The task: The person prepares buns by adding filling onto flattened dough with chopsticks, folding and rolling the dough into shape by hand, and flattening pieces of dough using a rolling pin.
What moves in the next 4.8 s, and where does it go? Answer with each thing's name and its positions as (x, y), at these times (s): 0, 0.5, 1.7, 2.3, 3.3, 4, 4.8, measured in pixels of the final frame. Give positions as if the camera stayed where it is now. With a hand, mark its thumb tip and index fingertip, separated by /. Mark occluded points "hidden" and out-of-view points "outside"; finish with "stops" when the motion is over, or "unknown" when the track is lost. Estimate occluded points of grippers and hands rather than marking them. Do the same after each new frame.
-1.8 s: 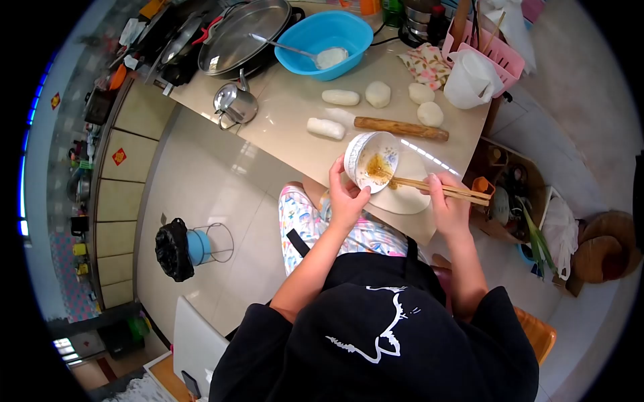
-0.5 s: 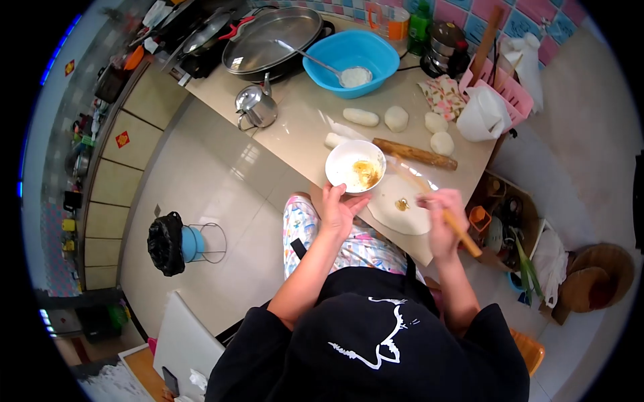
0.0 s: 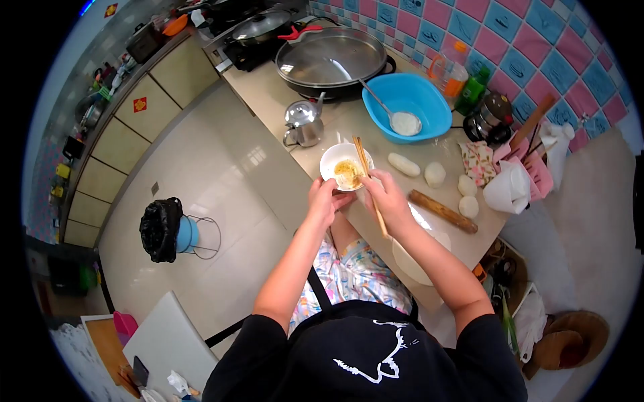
white bowl with yellow filling: (346, 166) (339, 141) stops
pair of wooden chopsticks: (370, 187) (338, 158) stops
piece of dough with filling: (417, 259) (417, 259) (403, 243) (427, 256) (413, 251) (414, 252) (402, 251)
left hand: (335, 180)/(334, 173) (326, 158)/(327, 159) (399, 239)/(396, 221) (436, 265)/(441, 259) (402, 262)/(402, 254) (392, 255)/(393, 256) (401, 234)/(398, 230)
right hand: (369, 198)/(364, 181) (349, 178)/(336, 154) (417, 243)/(421, 239) (446, 276)/(448, 275) (450, 275)/(449, 273) (461, 275)/(453, 280) (420, 268)/(420, 264)

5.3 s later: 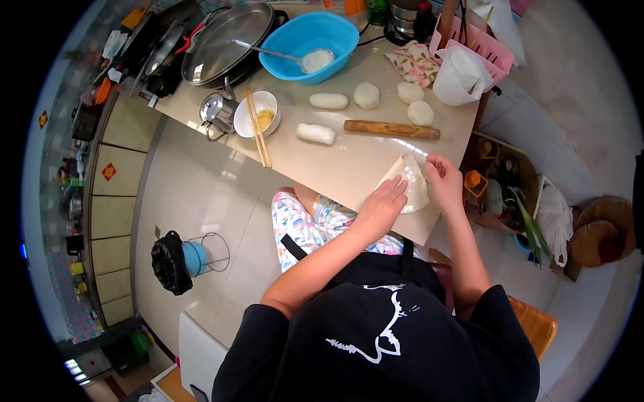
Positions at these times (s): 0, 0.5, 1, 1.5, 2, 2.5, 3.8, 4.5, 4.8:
piece of dough with filling: (404, 184) (386, 183) (371, 180) (398, 170) (389, 183) (390, 183) (391, 189) stops
left hand: (401, 204)/(402, 199) (336, 173)/(339, 175) (354, 192)/(354, 188) (366, 162)/(367, 161) (351, 197)/(355, 199) (354, 165)/(353, 151) (351, 184)/(349, 177) (368, 210)/(366, 206) (362, 175)/(359, 170)
right hand: (429, 165)/(428, 160) (418, 199)/(426, 184) (391, 172)/(391, 162) (434, 175)/(435, 173) (435, 196)/(436, 195) (410, 161)/(408, 155) (421, 172)/(420, 165) (428, 205)/(429, 200) (416, 172)/(415, 167)

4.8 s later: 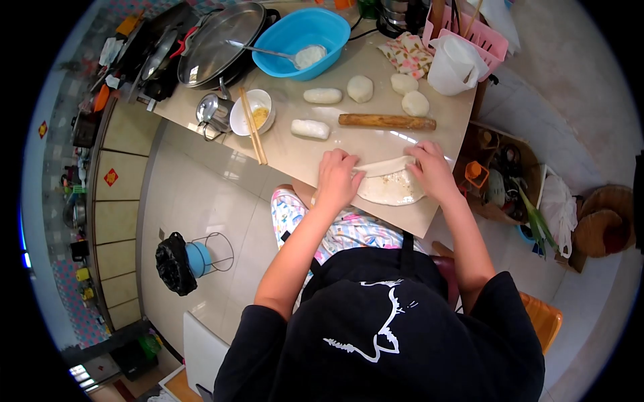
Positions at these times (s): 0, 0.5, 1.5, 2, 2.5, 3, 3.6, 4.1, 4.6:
left hand: (358, 168)/(354, 163) (364, 191)/(363, 185) (364, 191)/(361, 183) (361, 198)/(364, 188) (363, 199)/(352, 194) (384, 179)/(391, 166) (379, 176)/(376, 160) (388, 181)/(382, 165) (385, 183)/(383, 176)
right hand: (412, 163)/(412, 158) (414, 180)/(418, 174) (422, 183)/(424, 175) (428, 185)/(428, 177) (422, 182)/(428, 176) (410, 185)/(408, 178) (399, 183)/(395, 173) (399, 180)/(398, 175) (397, 184)/(393, 178)

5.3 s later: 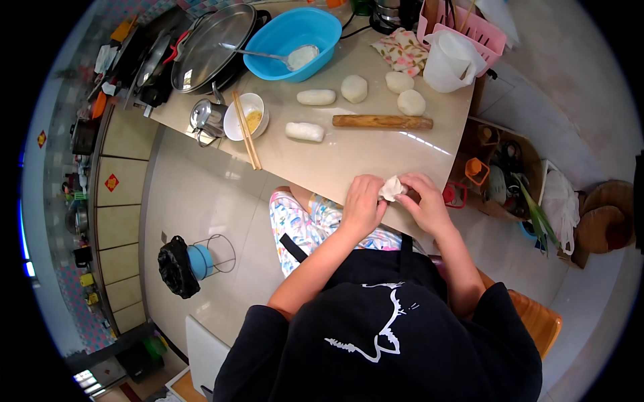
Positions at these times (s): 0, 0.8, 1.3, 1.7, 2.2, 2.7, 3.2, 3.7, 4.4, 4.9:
piece of dough with filling: (392, 188) (334, 204) (329, 210) (328, 207) (337, 205) (347, 201) (348, 210) (352, 207) (357, 211) (349, 202)
left hand: (384, 201)/(384, 181) (343, 218)/(334, 182) (345, 224)/(317, 177) (348, 223)/(322, 170) (355, 218)/(333, 157) (369, 215)/(354, 165) (371, 217)/(354, 161) (371, 221)/(346, 153) (372, 226)/(346, 165) (359, 213)/(358, 175)
right hand: (400, 199)/(401, 181) (348, 206)/(344, 193) (336, 213)/(334, 186) (344, 208)/(339, 200) (356, 207)/(348, 193) (355, 206)/(352, 187) (357, 214)/(347, 201) (354, 218)/(346, 209) (350, 216)/(339, 199) (363, 196)/(349, 171)

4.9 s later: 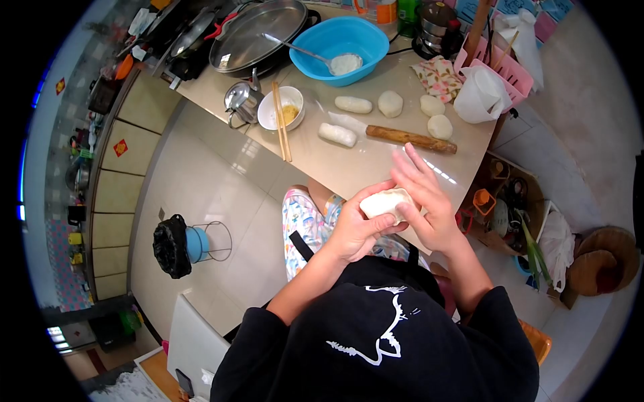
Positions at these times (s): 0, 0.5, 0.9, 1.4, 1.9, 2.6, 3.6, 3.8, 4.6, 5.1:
piece of dough with filling: (384, 204) (400, 195) (379, 202) (375, 206) (377, 211) (375, 213) (383, 205) (381, 208) (376, 202) (379, 200)
left hand: (391, 216)/(392, 182) (361, 176)/(398, 186) (347, 184)/(388, 176) (353, 189)/(392, 184) (363, 194)/(398, 188) (359, 192)/(396, 183) (354, 189)/(395, 187) (357, 190)/(398, 187) (344, 186)/(390, 184) (347, 183)/(394, 180)
right hand: (401, 200)/(393, 175) (399, 213)/(404, 171) (379, 217)/(383, 187) (382, 217)/(380, 203) (377, 221)/(380, 211) (380, 217)/(384, 210) (387, 211)/(388, 197) (388, 210)/(386, 198) (391, 203)/(388, 186) (401, 199)/(402, 176)

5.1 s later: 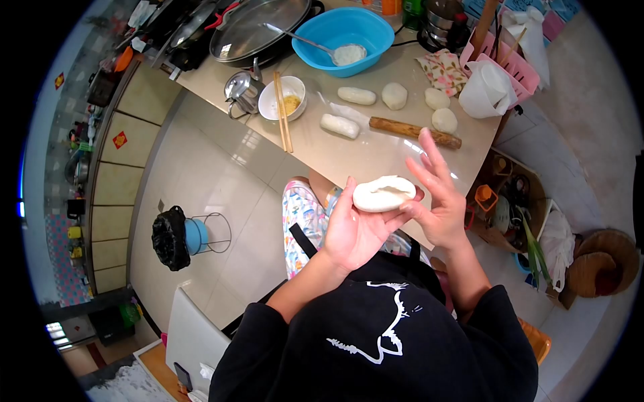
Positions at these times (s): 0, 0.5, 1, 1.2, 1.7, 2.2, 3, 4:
piece of dough with filling: (383, 194) (383, 196) (378, 207) (385, 202) (374, 208) (379, 197) (377, 211) (383, 217)
left hand: (350, 176)/(398, 173) (350, 179)/(396, 177) (356, 187)/(397, 182) (361, 185)/(398, 177) (357, 186)/(389, 175) (382, 210)/(370, 153) (388, 227)/(351, 156) (400, 224)/(373, 160)
right hand: (407, 193)/(408, 169) (408, 200)/(404, 189) (389, 214)/(382, 203) (385, 213)/(382, 194) (377, 217)/(372, 209) (394, 207)/(401, 182) (395, 211)/(396, 196) (393, 209)/(388, 198)

